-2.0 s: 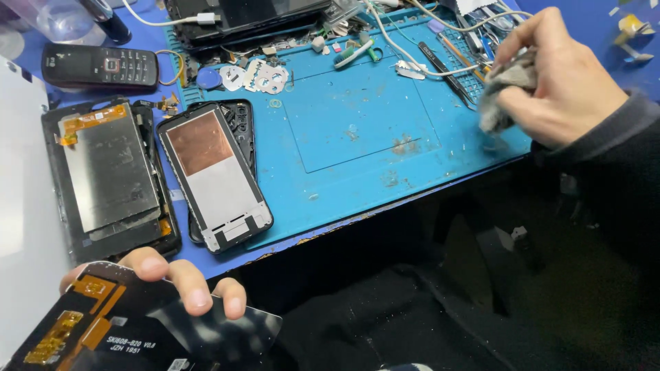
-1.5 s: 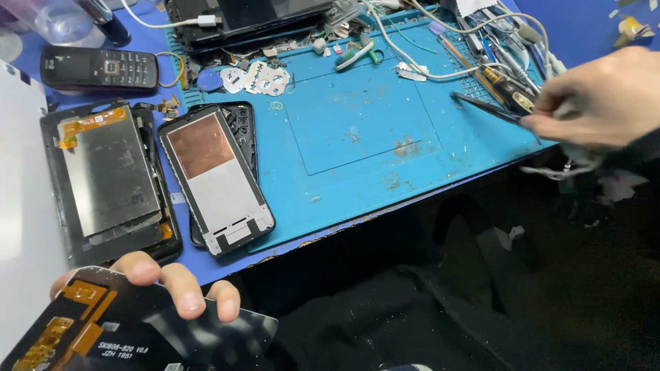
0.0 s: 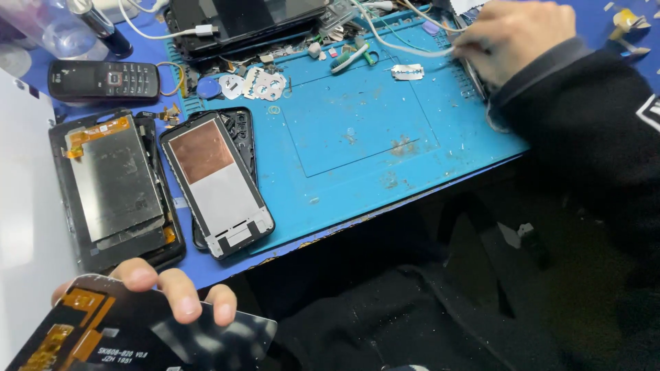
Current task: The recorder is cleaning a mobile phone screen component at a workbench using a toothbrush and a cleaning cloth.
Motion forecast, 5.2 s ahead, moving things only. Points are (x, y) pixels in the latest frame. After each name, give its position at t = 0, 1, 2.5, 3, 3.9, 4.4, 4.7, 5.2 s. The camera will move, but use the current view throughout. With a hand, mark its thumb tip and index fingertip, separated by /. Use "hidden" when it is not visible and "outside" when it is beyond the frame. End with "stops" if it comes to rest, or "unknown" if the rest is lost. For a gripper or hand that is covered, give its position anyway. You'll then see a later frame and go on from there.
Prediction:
phone screen panel with orange flex cable: (134, 335) (129, 334) (137, 340) (128, 346) (113, 334) (127, 322) (130, 314) (142, 318)
grey cleaning cloth: (493, 103) (454, 117) (464, 139) (448, 161) (436, 10) (412, 28) (425, 56) (443, 41)
white charging cable: (433, 54) (418, 2) stops
left hand: (58, 309)/(83, 294) (59, 302)/(94, 296) (61, 329)/(86, 297) (48, 319)/(74, 302) (33, 313)/(55, 294) (30, 325)/(59, 299) (40, 309)/(65, 301) (40, 311)/(76, 278)
right hand: (467, 48)/(476, 47) (405, 84)/(408, 59) (468, 159)/(463, 120) (440, 196)/(415, 153) (443, 12)/outside (422, 42)/(409, 14) (434, 71)/(430, 45) (453, 56)/(444, 30)

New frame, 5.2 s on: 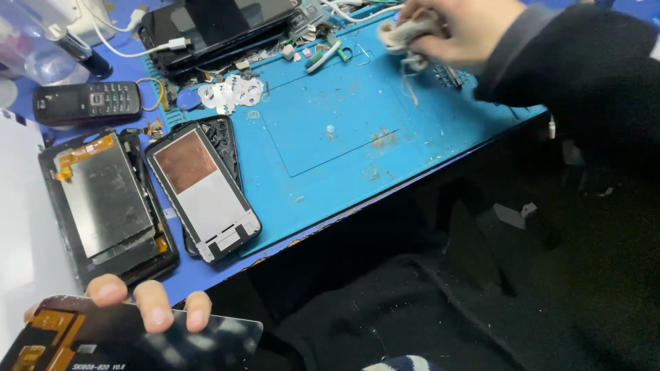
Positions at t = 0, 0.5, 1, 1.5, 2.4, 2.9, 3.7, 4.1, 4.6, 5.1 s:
phone screen panel with orange flex cable: (129, 340) (138, 332) (125, 335) (124, 335) (136, 352) (134, 341) (155, 339) (151, 338) (157, 330) (154, 330)
grey cleaning cloth: (408, 35) (451, 77) (513, 155) (539, 197) (390, 77) (408, 106) (435, 148) (447, 134) (526, 161) (432, 110)
left hand: (24, 344)/(55, 308) (49, 344)/(65, 304) (25, 349)/(54, 302) (27, 352)/(61, 312) (34, 369)/(57, 321) (50, 356)/(78, 321) (66, 346)/(92, 313) (50, 347)/(83, 293) (83, 333)/(117, 300) outside/(116, 279)
right hand: (419, 49)/(409, 24) (476, 72)/(440, 60) (535, 152)/(488, 159) (558, 191)/(517, 194) (419, 65)/(388, 58) (451, 91)/(409, 82) (462, 136)/(426, 141) (477, 125)/(443, 118) (558, 125)/(541, 128) (436, 152)/(409, 101)

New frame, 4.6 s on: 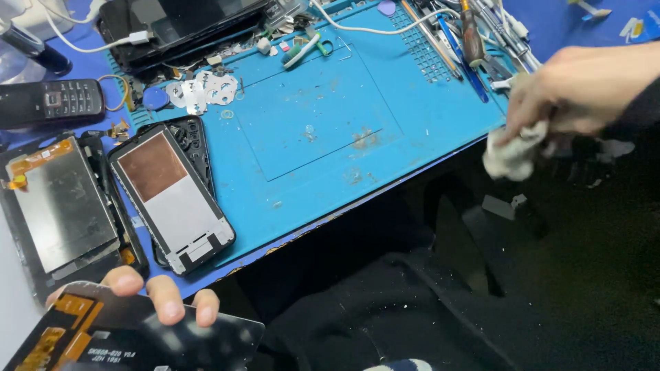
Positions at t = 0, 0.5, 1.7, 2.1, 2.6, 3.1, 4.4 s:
phone screen panel with orange flex cable: (134, 332) (127, 333) (132, 354) outside (77, 370) outside outside
grey cleaning cloth: (514, 150) (418, 99) (401, 124) (370, 106) (281, 101) (265, 88) (500, 240)
left hand: (55, 337)/(88, 302) outside/(84, 282) outside/(74, 286) outside/(61, 290) outside/(43, 283) outside/(38, 303) outside/(17, 301)
right hand: (546, 114)/(529, 117) (422, 143)/(395, 90) (421, 129)/(388, 122) (391, 118)/(371, 114) (303, 99)/(279, 84) (274, 86)/(252, 75) (494, 231)/(478, 241)

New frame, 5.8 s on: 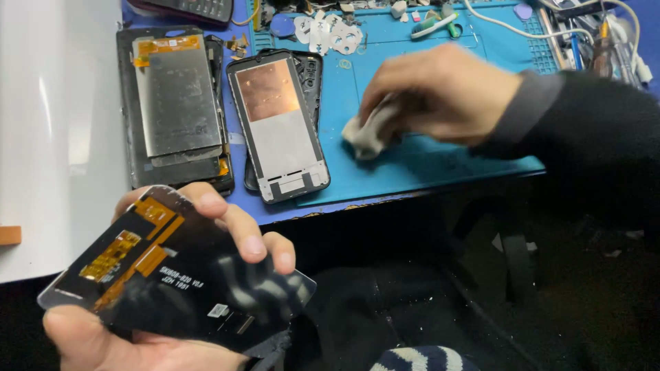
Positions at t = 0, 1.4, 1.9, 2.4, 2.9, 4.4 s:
phone screen panel with orange flex cable: (175, 274) (330, 269) (340, 273) (313, 303) (392, 148) (573, 146)
grey cleaning cloth: (371, 130) (609, 240) hidden hidden hidden hidden
left hand: (49, 308)/(167, 211) (245, 229)/(321, 149) (262, 239)/(335, 160) (219, 271)/(304, 180) outside outside
right hand: (408, 125)/(378, 104) (621, 161)/(565, 160) unknown

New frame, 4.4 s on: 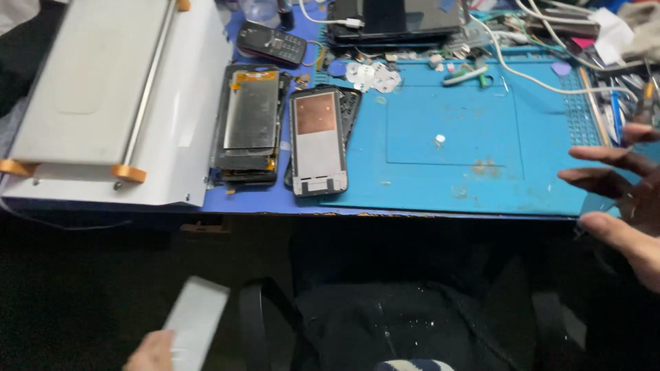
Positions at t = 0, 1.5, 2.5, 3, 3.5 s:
phone screen panel with orange flex cable: (617, 191) (608, 162) (622, 181) (462, 166) (468, 176)
flat white screen protector package: (196, 325) (485, 177) (461, 183) stops
left hand: (204, 347)/(196, 344) (454, 226)/(458, 177) (520, 213)/(545, 185) (438, 246)/(448, 231) (428, 239)/(442, 218)
right hand: (574, 214)/(623, 131) outside/(576, 189) (591, 195)/(548, 137) (466, 192)/(473, 131) (476, 213)/(472, 140)

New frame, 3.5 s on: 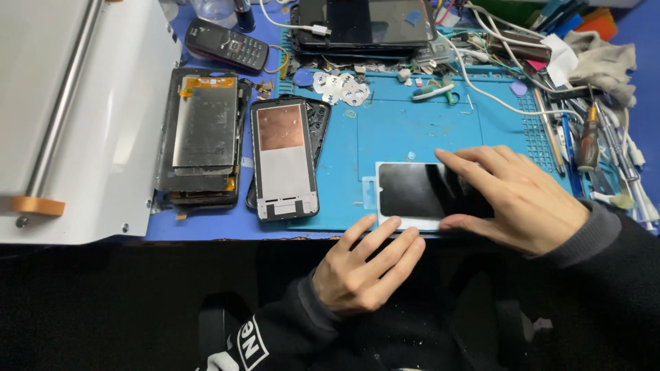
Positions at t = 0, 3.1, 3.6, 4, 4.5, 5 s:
phone screen panel with orange flex cable: (438, 192) hidden hidden (426, 198) stops
pink wipe packet: hidden hidden hidden hidden (396, 250) (382, 220)
green wipe packet: hidden hidden hidden hidden (430, 264) (416, 234)

